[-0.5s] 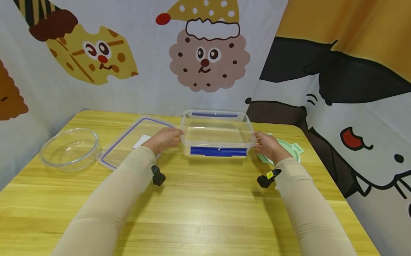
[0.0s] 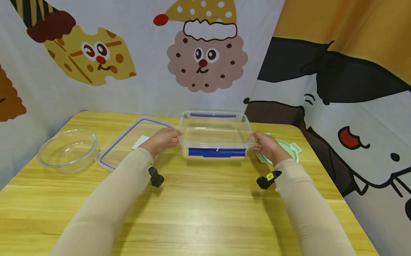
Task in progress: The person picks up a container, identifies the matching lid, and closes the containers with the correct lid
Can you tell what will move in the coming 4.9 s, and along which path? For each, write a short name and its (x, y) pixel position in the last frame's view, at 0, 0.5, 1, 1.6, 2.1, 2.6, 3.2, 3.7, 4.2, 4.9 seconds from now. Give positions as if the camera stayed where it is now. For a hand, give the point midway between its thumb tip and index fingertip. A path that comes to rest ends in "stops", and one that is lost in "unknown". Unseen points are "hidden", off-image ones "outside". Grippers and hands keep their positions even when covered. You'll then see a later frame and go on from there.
clear rectangular container with blue latches: (216, 135) (216, 137) (216, 143) (216, 148) (216, 152) (216, 154) stops
left hand: (181, 133) (180, 137) (178, 143) (176, 148) (176, 151) (176, 155) (175, 156) (174, 155) (174, 155) (162, 148)
right hand: (254, 134) (254, 136) (256, 144) (257, 149) (258, 154) (259, 157) (258, 159) (257, 159) stops

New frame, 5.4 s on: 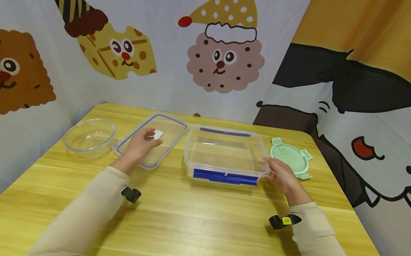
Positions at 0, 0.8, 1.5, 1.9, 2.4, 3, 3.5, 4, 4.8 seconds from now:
left hand: (158, 134) (138, 135) (134, 135) stops

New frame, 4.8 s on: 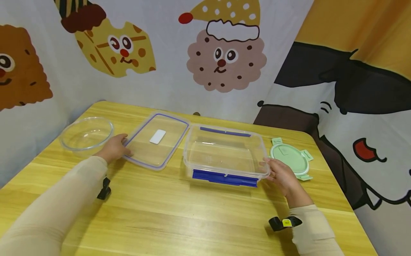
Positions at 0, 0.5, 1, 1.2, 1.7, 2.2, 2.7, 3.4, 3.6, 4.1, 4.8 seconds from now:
clear rectangular lid with blue seal: (156, 139) (157, 140) (160, 140) (160, 140) (161, 139) (161, 139) (162, 138) (162, 135) (161, 134) (158, 129) (155, 119)
left hand: (128, 144) (130, 144) (132, 145) (130, 143) (129, 140) (131, 139) (133, 137) (135, 130) (134, 128) (132, 122) (124, 115)

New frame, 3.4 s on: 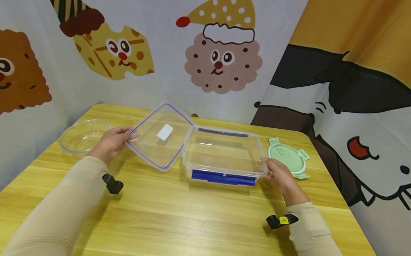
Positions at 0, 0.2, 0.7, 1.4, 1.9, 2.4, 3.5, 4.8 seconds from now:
clear rectangular lid with blue seal: (161, 137) (160, 135) (157, 130) (154, 121) (152, 113) (158, 109) (193, 107) (223, 115)
left hand: (134, 131) (133, 130) (131, 124) (124, 117) (119, 109) (122, 103) (160, 97) (187, 108)
right hand: (265, 158) (265, 158) (265, 159) (266, 158) (272, 152) (277, 146) (266, 130) (265, 116)

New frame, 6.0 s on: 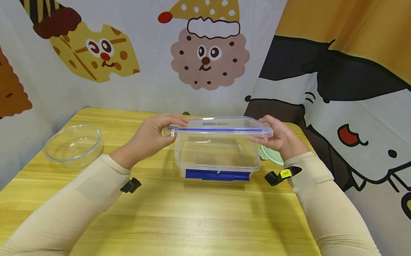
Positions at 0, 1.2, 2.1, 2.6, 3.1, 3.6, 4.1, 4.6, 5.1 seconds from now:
clear rectangular lid with blue seal: (218, 127) (219, 127) (222, 132) (218, 135) (218, 136) (217, 136) (218, 139) stops
left hand: (181, 131) (178, 129) (173, 125) (174, 132) (174, 133) (175, 134) (177, 137) stops
right hand: (256, 123) (261, 125) (263, 128) (259, 129) (256, 131) (256, 131) (258, 133) (255, 136) (257, 136)

